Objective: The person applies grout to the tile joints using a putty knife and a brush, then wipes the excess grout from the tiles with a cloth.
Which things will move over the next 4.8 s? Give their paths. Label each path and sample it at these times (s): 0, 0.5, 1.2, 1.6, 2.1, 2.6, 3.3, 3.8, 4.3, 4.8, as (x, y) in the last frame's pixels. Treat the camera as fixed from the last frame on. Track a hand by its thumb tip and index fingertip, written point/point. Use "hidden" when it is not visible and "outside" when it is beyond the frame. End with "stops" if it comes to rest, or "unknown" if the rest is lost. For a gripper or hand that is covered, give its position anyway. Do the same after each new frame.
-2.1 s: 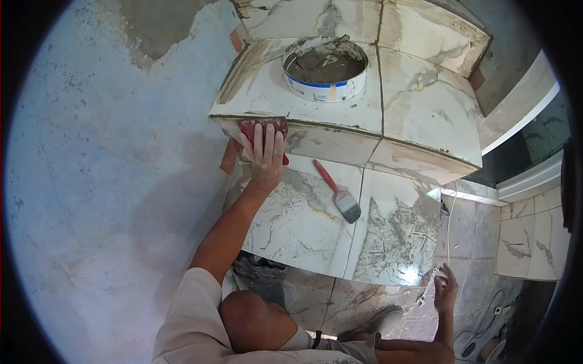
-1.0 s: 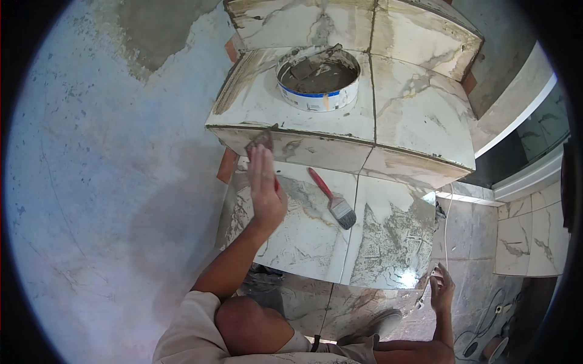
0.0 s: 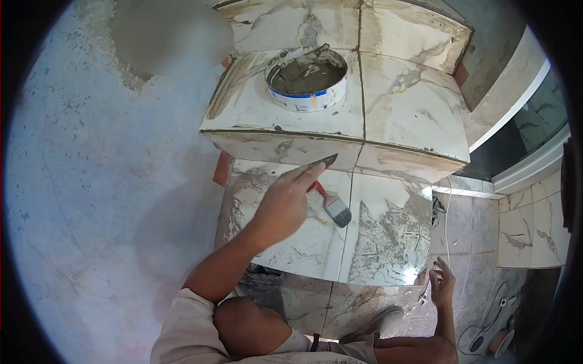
red putty knife: (319, 166) (300, 163) (330, 158) (371, 207) (378, 239) (356, 172) (344, 174) (350, 157) (334, 146) (328, 164)
left hand: (293, 188)/(313, 158) (304, 182)/(311, 162) (312, 168)/(332, 148) (360, 215)/(369, 199) (365, 237)/(379, 232) (193, 191)/(204, 173) (322, 267)/(310, 248) (311, 280)/(302, 255) (309, 283)/(298, 259) (307, 282)/(299, 260)
right hand: (431, 270)/(439, 255) (432, 273)/(440, 258) (432, 269)/(440, 253) (420, 269)/(425, 249) (355, 268)/(386, 199) (333, 159)/(365, 169) (329, 163)/(352, 170) (332, 149)/(361, 157) (323, 136)/(349, 154) (313, 161)/(341, 159)

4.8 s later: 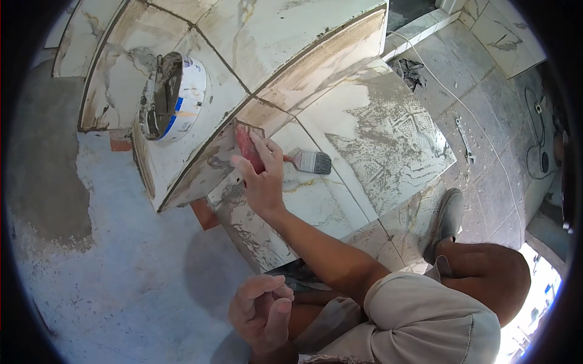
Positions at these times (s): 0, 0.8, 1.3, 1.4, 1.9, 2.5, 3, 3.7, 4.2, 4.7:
red putty knife: (250, 144) (248, 148) (266, 119) (254, 136) (264, 130) (278, 142) (281, 127) (262, 151) (281, 121) (271, 138)
left hand: (284, 302)/(272, 277) (284, 299)/(271, 273) (284, 304)/(271, 278) (286, 304)/(273, 277) (288, 303)/(272, 278) (296, 296)/(279, 271) (296, 294)/(280, 270) (296, 296)/(281, 270) (285, 304)/(270, 279) (291, 303)/(276, 276)
right hand: (234, 156)/(258, 127) (234, 158)/(257, 127) (252, 137)/(273, 110) (249, 151)/(267, 122) (253, 137)/(283, 118) (264, 149)/(282, 124) (272, 139)/(290, 117) (253, 155)/(276, 130) (268, 138)/(289, 113) (262, 145)/(277, 117)

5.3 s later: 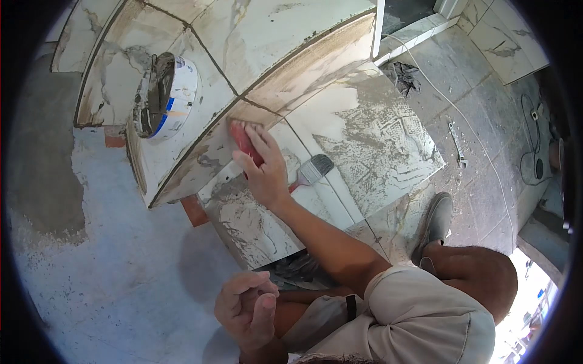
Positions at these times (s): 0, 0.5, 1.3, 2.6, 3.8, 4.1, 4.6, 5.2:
red putty knife: (243, 139) (274, 135) (274, 121) (258, 137) (279, 137) (265, 154) (248, 140) (233, 182)
left hand: (269, 299)/(258, 272) (264, 300)/(254, 274) (276, 287)/(264, 265) (273, 301)/(261, 275) (268, 318)/(254, 291) (274, 312)/(258, 293) (269, 323)/(255, 305) (273, 331)/(247, 315)
right hand: (240, 149)/(256, 121) (257, 146)/(274, 121) (263, 136)/(283, 114) (242, 150)/(261, 119) (266, 137)/(273, 118) (259, 145)/(259, 131) (265, 120)/(242, 134) (260, 153)/(212, 172)

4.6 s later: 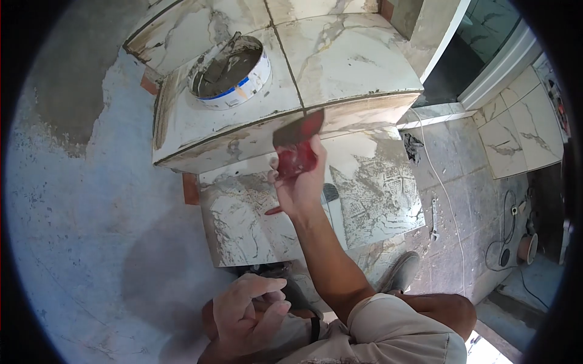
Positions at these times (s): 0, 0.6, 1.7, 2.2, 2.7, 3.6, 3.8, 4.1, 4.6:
red putty knife: (298, 146) (284, 170) (344, 185) (428, 196) (438, 187) (470, 167) (479, 172) (494, 179) (501, 185)
red-handled paintbrush: (321, 195) (321, 195) (321, 195) (307, 192) (317, 196) (340, 149) (348, 144) (435, 168) (401, 157)
left hand: (283, 300)/(277, 280) (289, 307)/(276, 284) (235, 272)/(235, 257) (288, 207)/(281, 197) (302, 229)/(307, 212) (338, 143)/(332, 144) (356, 139)/(348, 143) (444, 171)/(446, 164) (413, 164)/(412, 158)
right hand: (319, 136)/(294, 138) (322, 157)/(270, 154) (366, 188)/(336, 173) (452, 207)/(423, 185) (461, 194)/(435, 179) (489, 179)/(464, 157) (497, 187)/(476, 162) (510, 194)/(492, 167) (515, 202)/(499, 172)

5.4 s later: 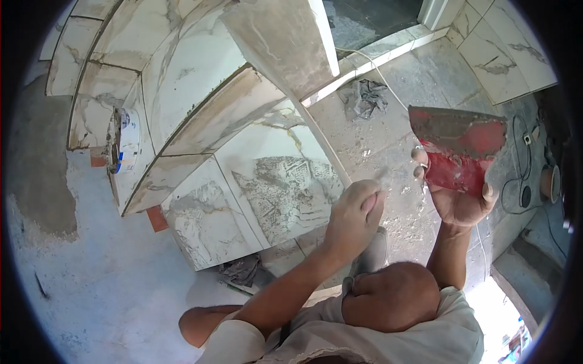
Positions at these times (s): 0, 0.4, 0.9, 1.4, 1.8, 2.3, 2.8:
red putty knife: (456, 148) (455, 152) (464, 157) (462, 159) (455, 158) (446, 158) (406, 132)
red-handled paintbrush: (378, 187) (340, 190) (381, 219) (312, 205) (249, 210) (196, 208) (182, 198)
left hand: (364, 190)/(370, 181) (330, 198)/(329, 190) (365, 223)/(368, 212) (313, 215)/(312, 207) (284, 224)/(280, 217) (198, 205)/(202, 206) (192, 190)/(194, 194)
right hand: (493, 189)/(456, 122) (494, 194)/(458, 127) (500, 204)/(467, 130) (496, 203)/(470, 132) (487, 204)/(466, 132) (480, 205)/(464, 132) (446, 162)/(419, 105)

